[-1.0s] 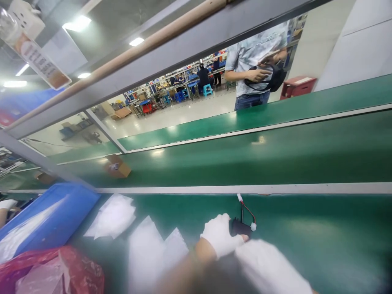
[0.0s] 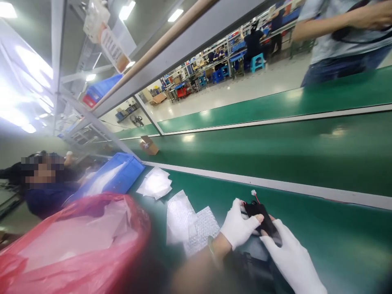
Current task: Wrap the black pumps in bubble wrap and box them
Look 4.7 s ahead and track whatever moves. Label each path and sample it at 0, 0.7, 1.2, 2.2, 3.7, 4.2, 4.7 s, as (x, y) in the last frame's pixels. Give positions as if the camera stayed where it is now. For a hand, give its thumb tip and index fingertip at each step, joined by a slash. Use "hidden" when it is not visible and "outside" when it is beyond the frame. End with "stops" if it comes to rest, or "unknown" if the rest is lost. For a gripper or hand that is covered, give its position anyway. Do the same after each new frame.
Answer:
black pump with cable and driver: (260, 219) (265, 234) (273, 240) (282, 249) (268, 289) outside (266, 292)
bubble wrap pouch: (203, 229) (232, 203) (255, 191) (263, 201) (272, 245) (272, 245) (256, 235)
left hand: (262, 218)/(249, 208) (242, 214)/(246, 218) (252, 202)/(253, 204) (273, 236)/(275, 234) (258, 291)/(257, 271) outside/(257, 269) outside/(248, 286)
right hand: (265, 230)/(265, 220) (278, 249)/(272, 232) (290, 257)/(275, 238) (286, 249)/(282, 231) unknown

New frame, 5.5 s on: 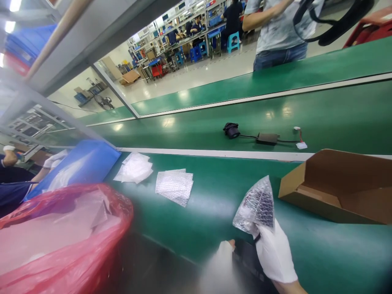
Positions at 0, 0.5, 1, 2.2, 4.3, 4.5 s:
black pump with cable and driver: (247, 257) (260, 265) outside (347, 144) hidden hidden
bubble wrap pouch: (256, 207) (264, 227) outside (332, 119) (292, 116) (292, 116)
brown cardboard box: (337, 189) (337, 189) (337, 189) (338, 161) (291, 122) (291, 122)
right hand: (256, 219)/(254, 207) (274, 238)/(271, 221) outside (384, 115)/(348, 108) unknown

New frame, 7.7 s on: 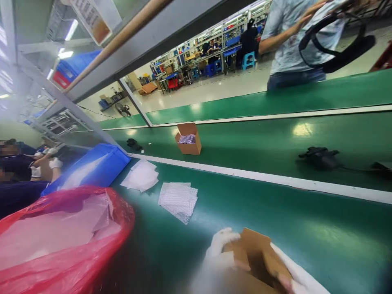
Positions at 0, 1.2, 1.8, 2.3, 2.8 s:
brown cardboard box: (257, 263) (236, 208) (214, 199) stops
black pump with cable and driver: (320, 158) (320, 158) (248, 151) (286, 189) outside
left hand: (245, 291)/(248, 266) (205, 201)/(202, 195) (180, 197)/(176, 199) unknown
right hand: (265, 264)/(243, 235) (255, 207)/(252, 197) (244, 159)/(256, 154) (293, 202)/(283, 187) (344, 263)/(314, 248)

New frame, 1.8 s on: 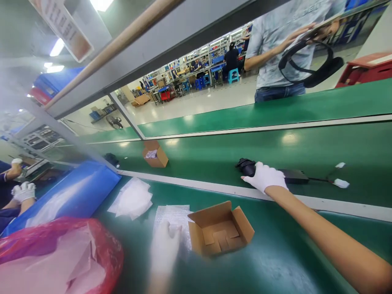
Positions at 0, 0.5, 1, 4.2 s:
black pump with cable and driver: (247, 168) (297, 217) outside outside
right hand: (243, 175)/(255, 169) (306, 230)/(291, 210) outside outside

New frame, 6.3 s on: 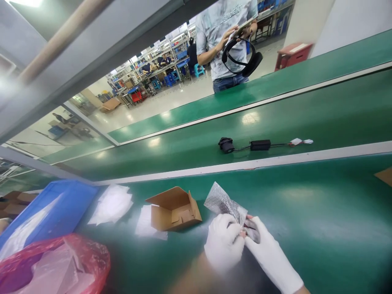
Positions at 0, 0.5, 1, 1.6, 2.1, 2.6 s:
black pump with cable and driver: (250, 232) (252, 273) (258, 276) (255, 284) (255, 292) (165, 232)
bubble wrap pouch: (225, 205) (231, 206) (243, 213) (253, 226) (253, 230) (164, 220)
left hand: (239, 234)/(240, 235) (238, 266)/(228, 238) outside/(239, 246) (243, 291)/(236, 270) outside/(238, 255) (173, 226)/(177, 217)
right hand: (242, 230)/(241, 216) (246, 224)/(247, 221) (252, 226)/(254, 215) (262, 241)/(266, 229) (262, 246)/(263, 236) (178, 226)/(172, 214)

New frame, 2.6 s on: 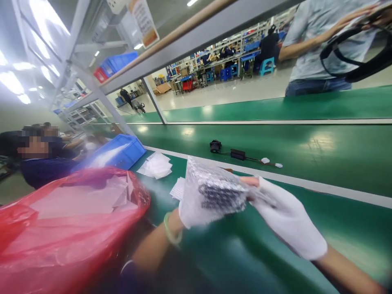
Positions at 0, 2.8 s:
bubble wrap pouch: (214, 191) (276, 135)
left hand: (224, 198)/(226, 195) (254, 155)/(250, 152)

